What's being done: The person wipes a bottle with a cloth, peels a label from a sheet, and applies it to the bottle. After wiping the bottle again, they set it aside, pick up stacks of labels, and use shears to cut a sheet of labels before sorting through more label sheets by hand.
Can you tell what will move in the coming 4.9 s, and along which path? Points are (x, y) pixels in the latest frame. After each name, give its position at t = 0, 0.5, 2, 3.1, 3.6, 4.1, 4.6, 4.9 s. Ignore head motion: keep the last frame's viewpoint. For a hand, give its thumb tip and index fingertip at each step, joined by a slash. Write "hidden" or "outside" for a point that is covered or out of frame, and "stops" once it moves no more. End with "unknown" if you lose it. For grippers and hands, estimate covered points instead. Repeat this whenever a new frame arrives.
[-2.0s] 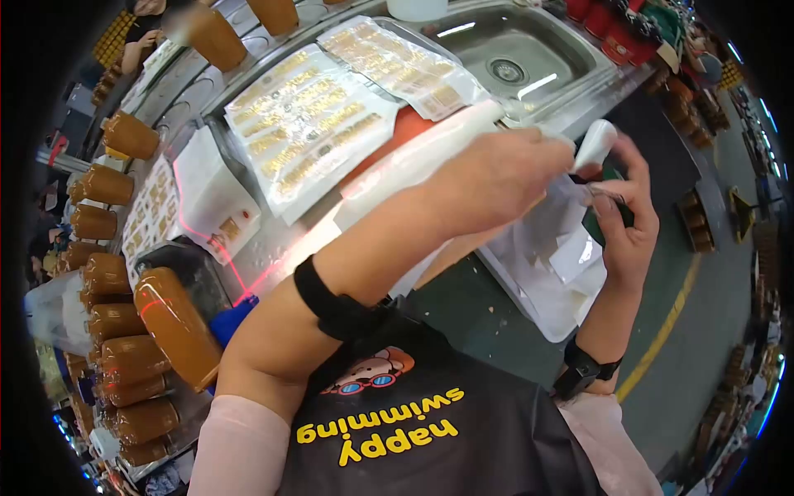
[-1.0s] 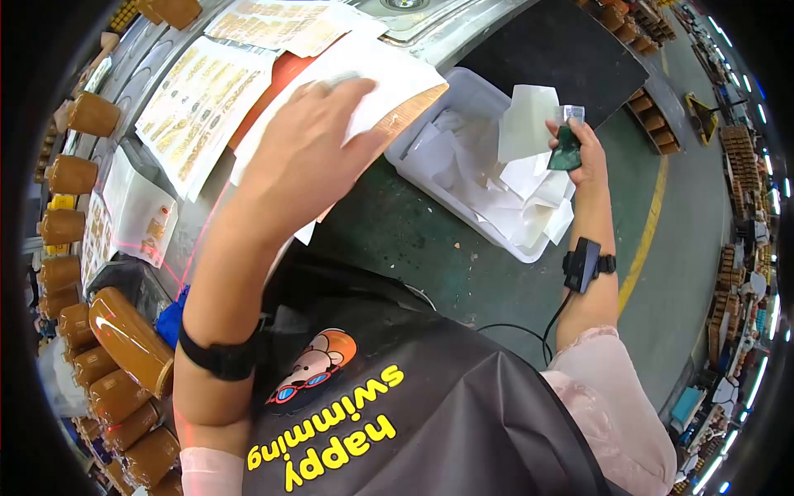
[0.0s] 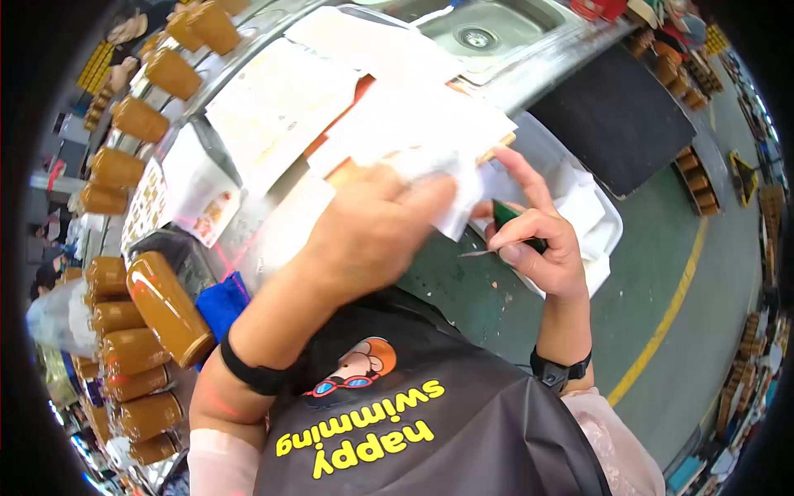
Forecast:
green scraper: (515, 224) hidden (282, 158) hidden hidden hidden hidden hidden
small square gold label: (474, 253) hidden (238, 151) (160, 227) (142, 307) (141, 329) (137, 315) (140, 307)
white cloth sheet: (409, 130) (174, 224) stops
white backing paper: (449, 192) (600, 148) hidden hidden hidden hidden hidden hidden
left hand: (420, 211)/(443, 188) (468, 217)/(488, 193) (216, 160)/(227, 160) (198, 352)/(140, 336) (199, 353)/(142, 334) (198, 356)/(140, 334) (148, 332)/(134, 304) (140, 313)/(140, 288)
right hand: (512, 245)/(507, 241) (603, 186)/(606, 183) (245, 153)/(251, 140) (155, 210)/(151, 204) (141, 297)/(134, 291) (135, 317)/(131, 311) (134, 304)/(130, 298) (132, 294)/(119, 288)

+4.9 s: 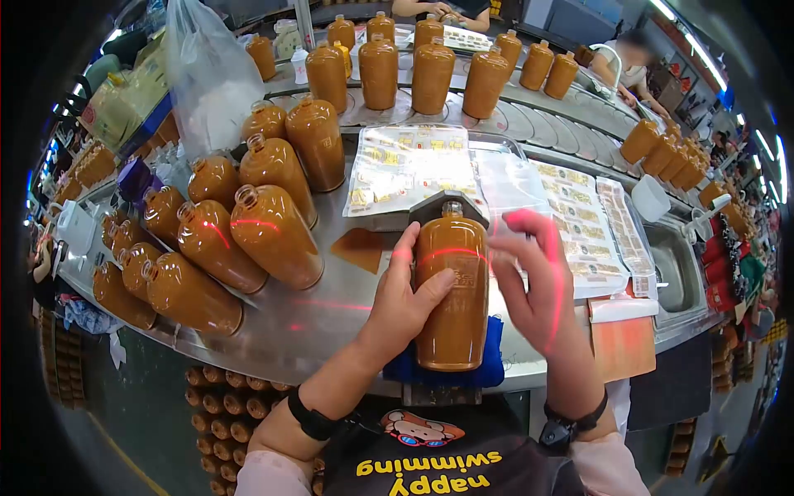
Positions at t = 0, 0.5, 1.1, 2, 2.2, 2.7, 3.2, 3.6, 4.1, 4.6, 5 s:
brown ceramic bottle: (450, 293) (451, 292) (451, 293) (452, 292) (452, 290) (451, 293) (451, 293) (450, 298) (453, 287) (369, 309) (241, 306)
green scraper: hidden hidden hidden (521, 281) (513, 288) (467, 208) (510, 338) (439, 232) (490, 312) (562, 295) (556, 181)
left hand: (450, 273)/(420, 231) (448, 261)/(425, 226) (451, 270)/(422, 228) (444, 263)/(426, 227) (445, 257)/(427, 225) (404, 304)/(401, 248) (450, 360)/(459, 294) (408, 237)/(409, 206) (441, 192)/(460, 210) (283, 258)/(296, 239) (209, 279)/(192, 271)
right hand: (497, 266)/(498, 245) (474, 307)/(472, 260) (473, 315)/(474, 264) (514, 263)/(519, 252) (511, 269)/(514, 257) (461, 231)/(462, 215) (498, 355)/(498, 332) (442, 233)/(456, 225) (490, 323)/(491, 302) (572, 284)/(570, 272) (562, 191)/(544, 175)

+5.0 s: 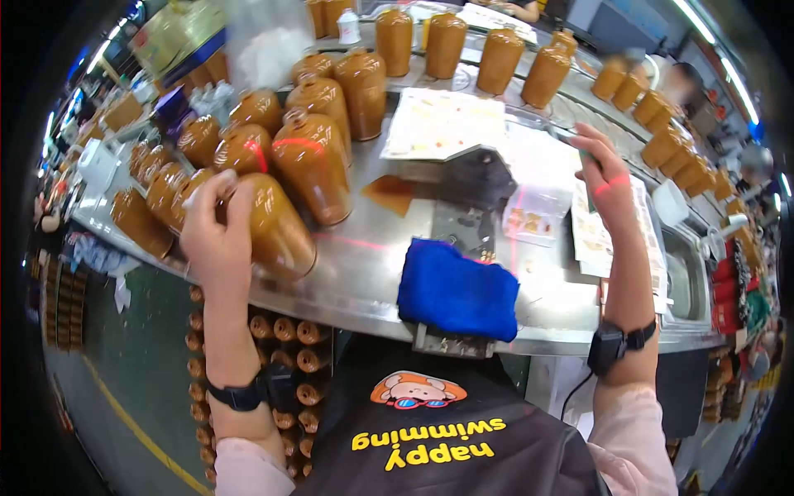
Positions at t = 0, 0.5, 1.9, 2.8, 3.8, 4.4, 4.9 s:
brown ceramic bottle: hidden (534, 71) (473, 239) (479, 237) (487, 249) (506, 262) (506, 262)
green scraper: (583, 151) hidden (535, 239) (535, 287) (546, 295) (570, 328) hidden
left hand: (244, 185)/(228, 178) (342, 246)/(331, 232) (478, 190)/(493, 198) (468, 308)/(456, 235) (462, 304)/(460, 245) (513, 404)/(518, 399) (409, 269)/(405, 256)
right hand: (588, 161)/(573, 144) (552, 56)/(554, 35) (527, 207)/(518, 196) (539, 317)/(550, 292) (554, 322)/(563, 314) (533, 396)/(530, 391) (549, 404)/(545, 400)

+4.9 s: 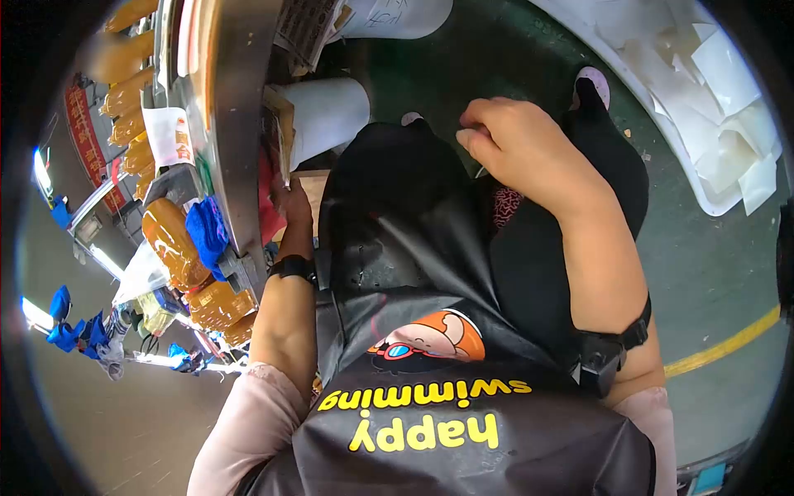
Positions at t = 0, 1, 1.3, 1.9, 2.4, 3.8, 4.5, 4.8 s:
left hand: (289, 176)/(282, 173) (276, 156)/(268, 154) (281, 140)/(271, 138) (279, 141)/(275, 142) (277, 143)/(273, 145) (284, 141)/(275, 145) (277, 144)/(275, 142) (280, 156)/(273, 153)
right hand: (471, 135)/(475, 125) (454, 147)/(458, 135) (451, 148)/(458, 137) (456, 147)/(460, 133) (449, 145)/(453, 131) (445, 142)/(450, 129) (445, 134)/(451, 129) (394, 138)/(402, 132)

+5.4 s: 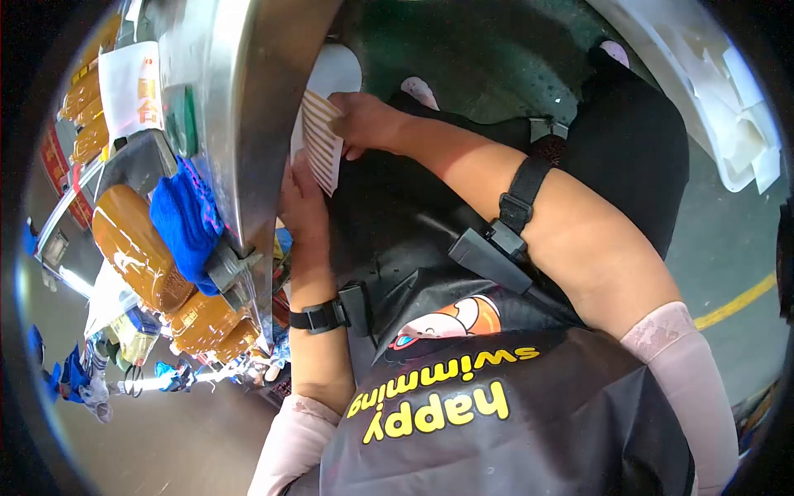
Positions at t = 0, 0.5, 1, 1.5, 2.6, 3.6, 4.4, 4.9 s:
stack of gold-striped label sheets: (320, 140) (319, 114) (345, 132) (354, 118) (462, 75) (589, 124) (564, 136) (553, 142)
left hand: (307, 156)/(300, 148) (337, 176)/(330, 154) (302, 173)/(299, 164) (297, 147)/(302, 141) (304, 179)/(303, 181) (493, 150)/(550, 119) (502, 146)/(504, 103) (438, 126)/(447, 104)
right hand: (326, 132)/(328, 121) (341, 106)/(332, 88) (359, 101)/(350, 98) (377, 75)/(368, 71) (490, 5)/outside (664, 131)/(638, 68) (636, 153)/(625, 105) (648, 142)/(633, 101)

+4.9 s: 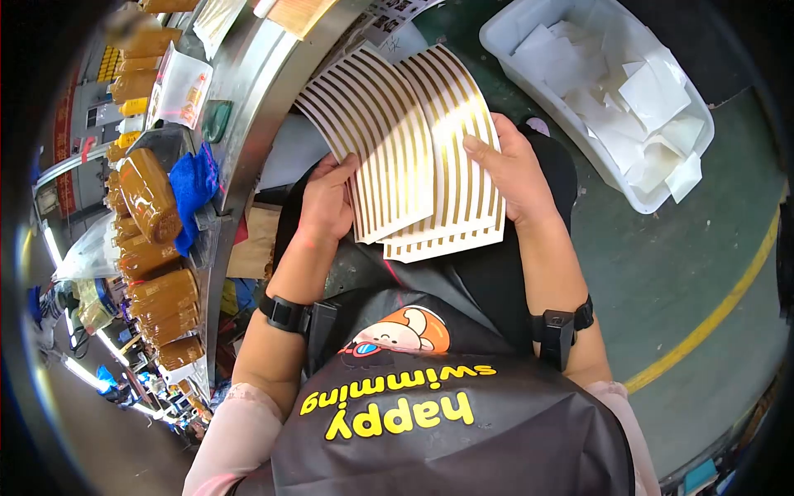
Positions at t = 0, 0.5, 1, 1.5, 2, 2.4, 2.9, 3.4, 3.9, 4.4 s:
stack of gold-striped label sheets: (416, 159) (431, 172) (417, 175) (420, 165) (423, 159) (430, 157) (417, 155) (418, 154) (421, 161) (395, 180)
left hand: (352, 157)/(360, 144) (358, 165)/(373, 160) (354, 166)/(364, 158) (371, 152)/(390, 157) (357, 147)/(373, 144) (286, 159)/(278, 148) (258, 178)/(245, 174) (375, 136)/(394, 136) (401, 152)/(421, 134) (387, 169)/(404, 137)
right hand: (466, 137)/(464, 122) (473, 139)/(469, 122) (460, 147)/(449, 131) (447, 148)/(450, 158) (446, 140)/(443, 145) (452, 139)/(448, 143) (439, 136)/(438, 142) (436, 134)/(435, 137) (437, 188)/(458, 105) (406, 243)/(414, 136)

